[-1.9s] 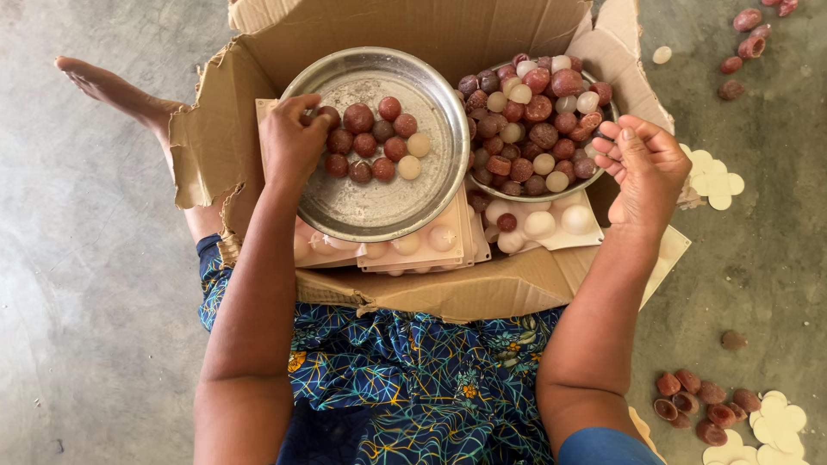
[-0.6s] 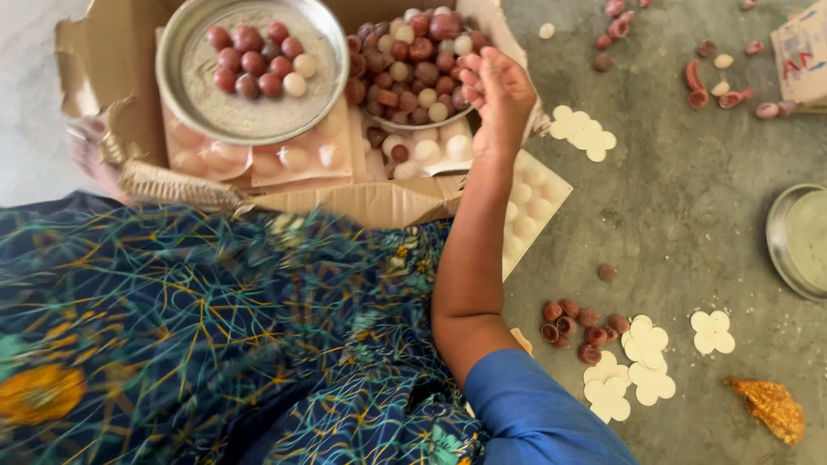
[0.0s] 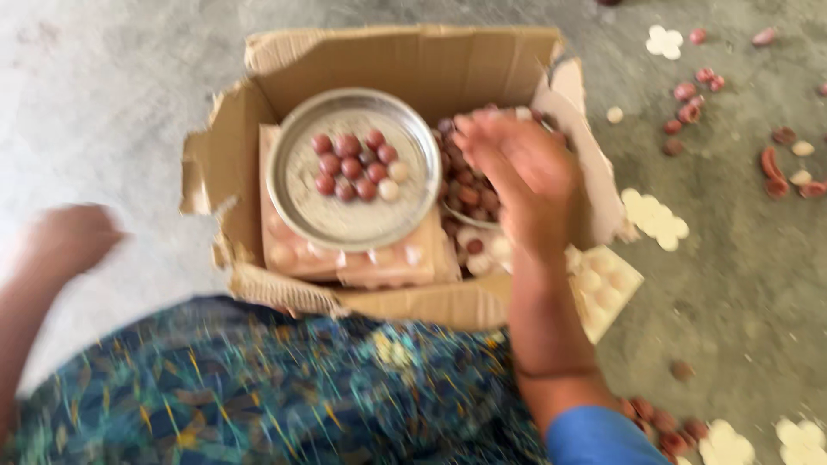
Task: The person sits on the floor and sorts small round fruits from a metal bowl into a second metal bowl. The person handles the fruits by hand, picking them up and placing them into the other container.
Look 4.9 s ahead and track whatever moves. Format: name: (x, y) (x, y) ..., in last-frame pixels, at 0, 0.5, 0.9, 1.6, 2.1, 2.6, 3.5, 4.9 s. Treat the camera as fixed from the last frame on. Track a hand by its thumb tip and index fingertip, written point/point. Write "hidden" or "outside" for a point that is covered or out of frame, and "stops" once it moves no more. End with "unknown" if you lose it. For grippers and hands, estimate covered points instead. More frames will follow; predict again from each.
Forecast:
large mottled pink fruit: hidden hidden (512, 112) (506, 119) (355, 100) (355, 119) stops
left hand: (127, 240)/(109, 241) (214, 207)/(193, 209) (326, 81)/(311, 88) (308, 138)/(301, 136) (298, 150)/(292, 136) (304, 157)/(297, 143) (306, 158)/(299, 147) (307, 165)/(298, 149)
right hand: (480, 149)/(479, 126) (732, 324)/(794, 321) (510, 131)/(517, 118) (515, 141)/(521, 132) (358, 114)/(355, 102) (368, 128)/(360, 111) (504, 96)/(510, 74) (388, 120)/(389, 113)

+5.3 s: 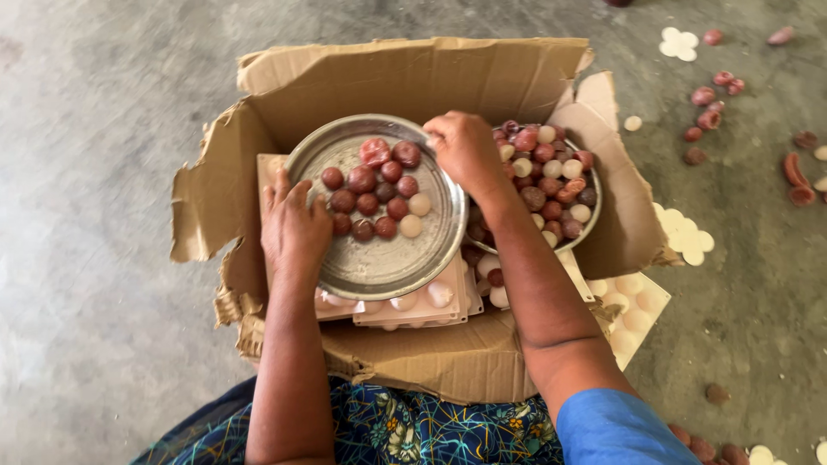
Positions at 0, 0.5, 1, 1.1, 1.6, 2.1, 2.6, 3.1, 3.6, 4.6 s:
frosted pink-red fruit: hidden hidden (522, 141) (522, 139) (424, 162) (415, 170) stops
left hand: (318, 199)/(306, 181) (318, 197)/(309, 180) (315, 196)/(306, 178) (316, 198)/(306, 177) (326, 194)/(322, 167) (330, 195)/(324, 167) (327, 194)/(321, 165) (324, 190)/(323, 167) stops
right hand: (431, 136)/(429, 126) (533, 145)/(519, 124) (531, 147)/(522, 133) (524, 138)/(521, 132) (426, 162)/(415, 149) (426, 174)/(409, 159) (534, 148)/(521, 135) (524, 161)/(522, 156) (520, 162)/(516, 157) (445, 187)/(434, 176)

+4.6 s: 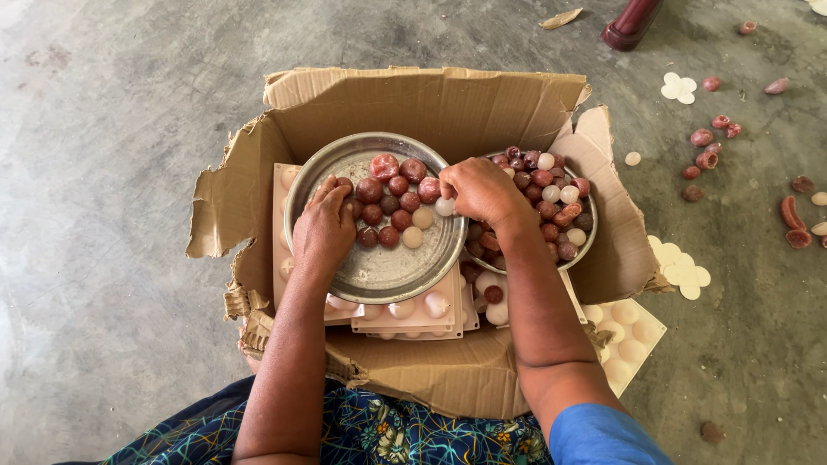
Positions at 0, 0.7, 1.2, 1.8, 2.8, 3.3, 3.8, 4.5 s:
small red round fruit: hidden hidden hidden (448, 217) (437, 231) stops
right hand: (457, 207)/(447, 196) (486, 184)/(483, 171) (504, 178)/(508, 181) (448, 221)/(446, 208) (442, 231)/(436, 223) (517, 170)/(513, 160) (497, 172)/(493, 162) (405, 254)/(386, 264)

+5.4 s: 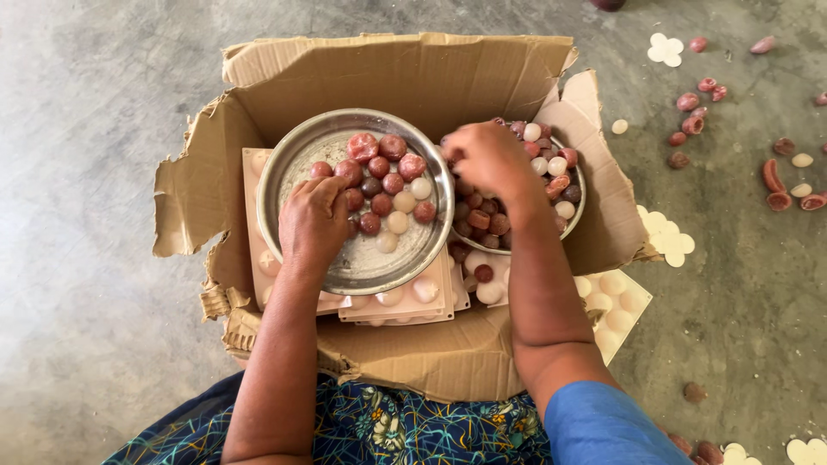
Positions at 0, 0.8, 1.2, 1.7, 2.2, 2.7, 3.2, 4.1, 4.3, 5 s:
dark purple-red fruit: hidden (454, 167) (369, 200) (293, 189) (305, 203) stops
dark brown-purple fruit: hidden hidden hidden hidden hidden (458, 169) (400, 178) (307, 227) stops
left hand: (343, 195)/(345, 181) (359, 197)/(355, 177) (382, 216)/(379, 182) (304, 190)/(301, 168) (305, 207)/(303, 191) (315, 193)/(310, 183) (386, 212)/(379, 175) (305, 232)/(308, 214) (304, 233)/(308, 213) (310, 228)/(312, 208)
right hand: (462, 163)/(445, 159) (456, 171)/(456, 161) (380, 207)/(386, 186) (387, 186)/(391, 175) (463, 137)/(468, 125) (474, 186)/(464, 173) (409, 188)/(398, 166) (420, 165)/(418, 142) (449, 153)/(449, 130) (483, 179)/(481, 171)

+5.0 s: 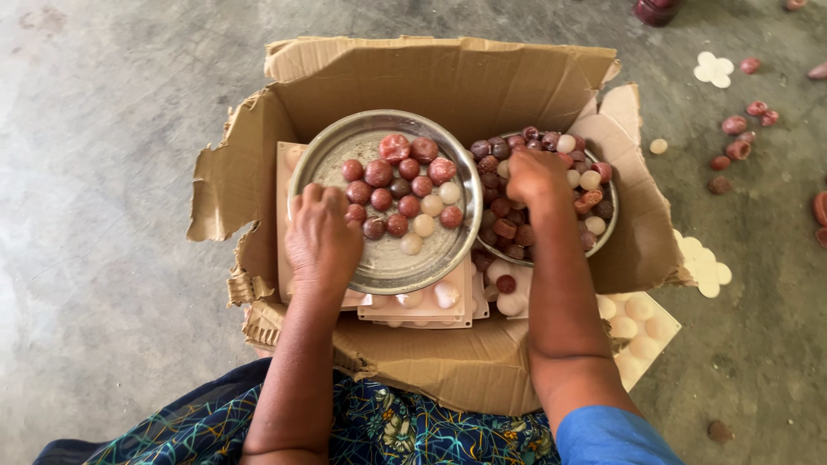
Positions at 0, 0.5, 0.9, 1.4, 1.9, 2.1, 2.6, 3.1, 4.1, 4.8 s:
dark purple round fruit: hidden hidden hidden hidden hidden (485, 168) (444, 171) (403, 169) (338, 166) (330, 163)
large red round fruit: hidden hidden hidden hidden hidden hidden hidden hidden (485, 177) (465, 145)
left hand: (340, 223)/(342, 204) (459, 221)/(455, 182) (378, 184)/(375, 162) (334, 178)/(332, 164) (341, 171)/(327, 151) (337, 165)/(330, 153) (430, 201)/(433, 175) (396, 184)/(391, 166) (331, 161)/(333, 160) (407, 173)/(404, 155)
right hand: (514, 186)/(512, 178) (446, 196)/(453, 174) (453, 176)/(459, 156) (506, 144)/(512, 129) (506, 177)/(483, 167) (505, 180)/(492, 175) (444, 186)/(444, 161) (422, 184)/(425, 164) (501, 187)/(486, 173) (459, 159)/(456, 129)

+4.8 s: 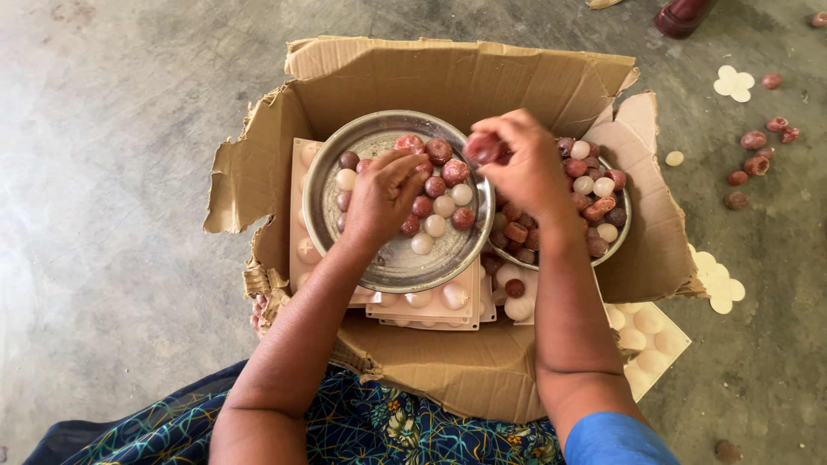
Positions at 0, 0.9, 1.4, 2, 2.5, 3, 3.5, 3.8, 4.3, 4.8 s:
large red round fruit: (483, 147) (373, 138) (381, 146) (377, 146) stops
white round fruit: hidden hidden hidden hidden (490, 158) (362, 240) stops
left hand: (424, 172)/(422, 155) (379, 149)/(369, 125) (375, 150)/(374, 133) (383, 154)/(386, 145) (378, 156)/(379, 148) (341, 145)/(337, 140) (347, 152)/(345, 148) stops
right hand: (477, 161)/(475, 131) (474, 152)/(476, 129) (505, 140)/(508, 121) (526, 171)/(513, 163) (489, 170)/(486, 151) (385, 246)/(367, 247) (405, 217)/(388, 212) (525, 185)/(519, 183) (513, 184)/(516, 174) (396, 249)/(390, 247)

